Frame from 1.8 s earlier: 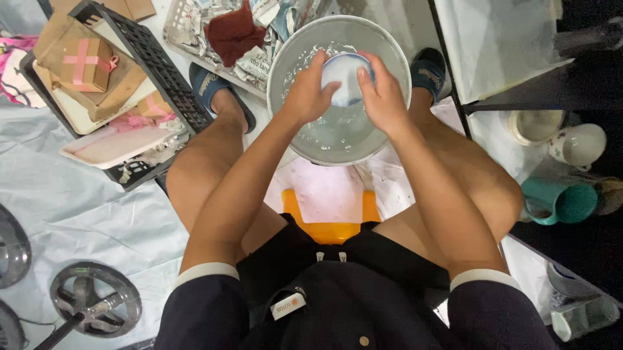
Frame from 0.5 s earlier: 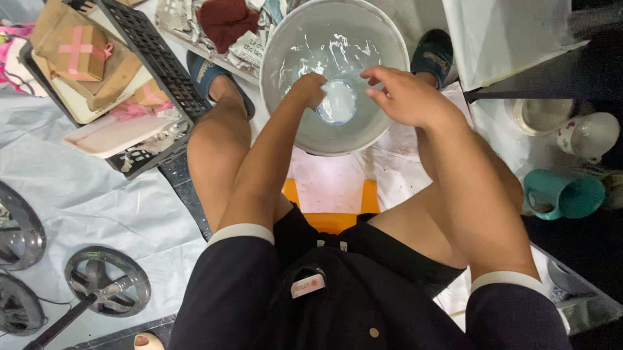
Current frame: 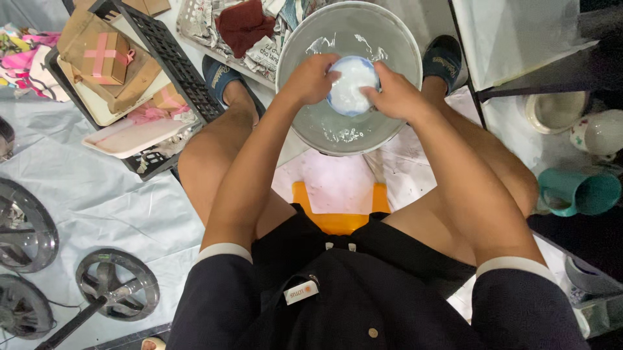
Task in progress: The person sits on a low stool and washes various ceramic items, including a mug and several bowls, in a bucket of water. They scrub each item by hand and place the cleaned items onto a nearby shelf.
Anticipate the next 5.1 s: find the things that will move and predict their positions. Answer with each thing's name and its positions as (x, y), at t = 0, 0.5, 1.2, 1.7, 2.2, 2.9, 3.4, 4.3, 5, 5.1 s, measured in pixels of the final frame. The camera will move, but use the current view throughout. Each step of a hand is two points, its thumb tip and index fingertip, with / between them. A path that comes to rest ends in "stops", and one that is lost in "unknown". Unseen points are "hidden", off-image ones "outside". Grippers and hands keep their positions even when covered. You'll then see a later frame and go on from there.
blue-and-white patterned bowl: (351, 86) (345, 76) (349, 65) (347, 58) (344, 97) (346, 101) (345, 79) (351, 71) (359, 56) (357, 57)
left hand: (338, 73)/(340, 64) (335, 80)/(333, 57) (338, 57)/(336, 41) (329, 67)/(342, 46) (335, 92)/(337, 92) (337, 95)/(340, 86) (334, 71)/(332, 60) (339, 65)/(338, 49) (342, 57)/(357, 40) (339, 64)/(359, 46)
right hand: (362, 88)/(369, 73) (356, 78)/(356, 65) (362, 65)/(360, 58) (362, 82)/(377, 35) (361, 99)/(366, 53) (370, 91)/(361, 71) (357, 79)/(358, 79) (363, 67)/(361, 69) (365, 75)/(375, 48) (362, 81)/(373, 49)

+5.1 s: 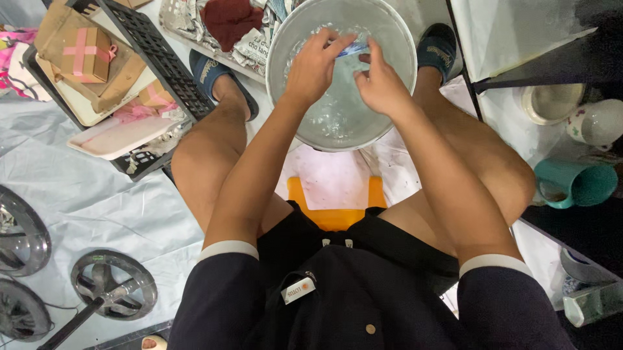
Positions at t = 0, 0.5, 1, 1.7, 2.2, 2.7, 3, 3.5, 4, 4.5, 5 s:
blue-and-white patterned bowl: (351, 49) (340, 73) (343, 112) (340, 61) (345, 63) (345, 58) (344, 62) (341, 56) (343, 63) (340, 117) (351, 90)
left hand: (332, 56)/(353, 37) (329, 71)/(332, 65) (337, 103)/(339, 94) (327, 54)/(329, 46) (333, 57)/(333, 38) (337, 62)/(333, 32) (339, 55)/(340, 38) (330, 54)/(337, 38) (326, 66)/(336, 55) (333, 108)/(339, 100) (346, 76)/(344, 73)
right hand: (357, 73)/(368, 39) (359, 82)/(359, 60) (366, 78)/(363, 58) (352, 62)/(350, 57) (360, 48)/(352, 50) (355, 55)/(350, 48) (356, 53)/(354, 50) (351, 80)/(368, 42) (359, 95)/(357, 72) (367, 90)/(357, 75) (362, 75)/(366, 57)

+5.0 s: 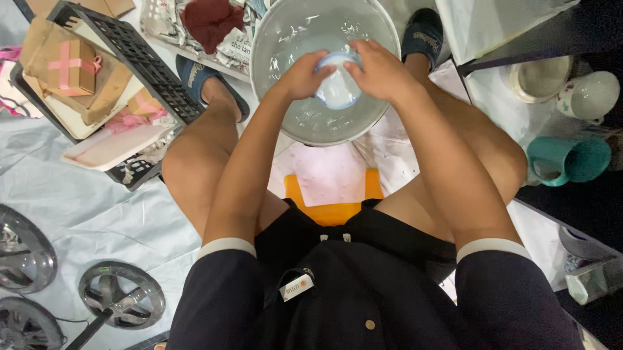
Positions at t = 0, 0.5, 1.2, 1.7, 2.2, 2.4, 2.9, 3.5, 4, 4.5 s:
blue-and-white patterned bowl: (338, 81) (332, 65) (337, 59) (336, 43) (321, 48) (321, 60) (344, 100) (335, 73) (337, 55) (329, 51)
left hand: (333, 68)/(331, 65) (321, 65)/(323, 40) (329, 46)/(331, 31) (323, 50)/(328, 20) (310, 57)/(309, 40) (309, 69)/(308, 54) (340, 95)/(339, 93) (327, 57)/(328, 59) (332, 60)/(328, 34) (325, 54)/(319, 34)
right hand: (347, 64)/(351, 47) (340, 62)/(335, 57) (346, 46)/(345, 41) (350, 39)/(342, 18) (367, 73)/(360, 45) (366, 78)/(359, 51) (359, 79)/(352, 56) (358, 61)/(357, 38) (345, 53)/(353, 46) (339, 54)/(349, 33)

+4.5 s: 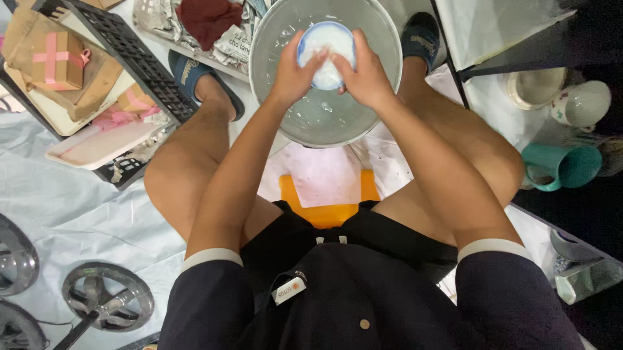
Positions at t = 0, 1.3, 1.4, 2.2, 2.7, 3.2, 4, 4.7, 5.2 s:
blue-and-white patterned bowl: (327, 55) (338, 114) (340, 111) (329, 61) (332, 64) (338, 56) (340, 45) (348, 33) (362, 21)
left hand: (322, 58)/(317, 38) (330, 111)/(337, 103) (332, 106)/(337, 96) (314, 67)/(314, 49) (318, 64)/(314, 44) (327, 61)/(321, 37) (296, 20)/(316, 17) (297, 19)/(311, 14) (327, 1)/outside
right hand: (337, 59)/(347, 39) (355, 82)/(354, 48) (354, 82)/(355, 51) (342, 71)/(343, 59) (343, 65)/(341, 61) (351, 48)/(347, 56) (364, 49)/(358, 31) (355, 44)/(367, 26) (377, 14)/(371, 11)

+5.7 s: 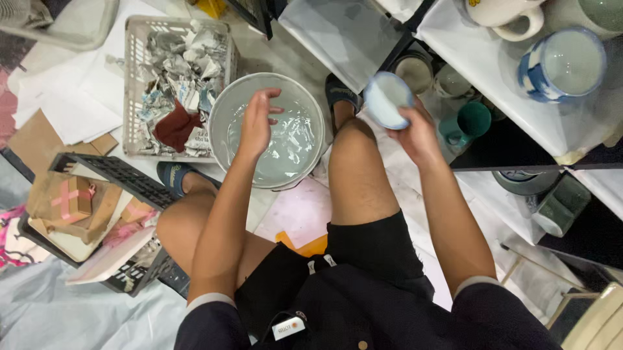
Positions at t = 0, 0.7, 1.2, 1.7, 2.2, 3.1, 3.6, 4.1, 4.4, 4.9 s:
blue-and-white patterned bowl: (388, 100) (414, 82) (410, 78) stops
small white ceramic bowl: hidden hidden hidden outside outside (280, 4) (243, 107) (256, 138) (270, 146) (293, 151)
left hand: (260, 94)/(276, 90) (289, 108)/(292, 104) (295, 112)/(295, 101) (300, 105)/(300, 92) (292, 96)/(291, 80) (239, 90)/(233, 74) (229, 108)/(240, 106) (258, 136)/(252, 137) (261, 150)/(264, 139) (285, 147)/(290, 143)
right hand: (404, 108)/(396, 92) (425, 91)/(419, 103) (421, 101)/(424, 107) (346, 62)/(342, 67) outside (301, 17)/(302, 35) (263, 114)/(272, 126) (278, 104)/(278, 94) (280, 116)/(277, 105) (282, 112)/(278, 102)

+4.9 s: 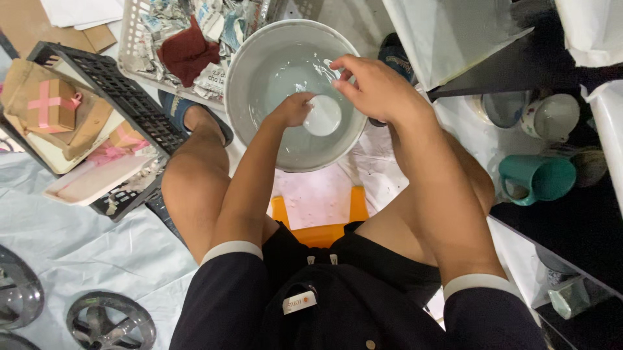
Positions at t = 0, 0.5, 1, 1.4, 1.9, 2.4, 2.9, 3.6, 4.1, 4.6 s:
small white ceramic bowl: (321, 115) (309, 82) (296, 77) (298, 79) (300, 74) (288, 62) (304, 93) (317, 101) (301, 84) (297, 77)
left hand: (313, 105)/(319, 100) (292, 69)/(297, 61) (290, 82)/(285, 58) (291, 83)/(285, 61) (289, 78)/(281, 63) (267, 72)/(271, 52) (288, 92)/(289, 80) (305, 96)/(307, 88) (290, 77)/(287, 71) (293, 70)/(284, 56)
right hand: (336, 83)/(335, 65) (319, 72)/(323, 69) (303, 75)/(306, 56) (307, 78)/(309, 60) (310, 73)/(316, 51) (309, 106)/(313, 73) (317, 108)/(317, 91) (332, 87)/(331, 72) (311, 81)/(310, 82) (308, 77)/(307, 71)

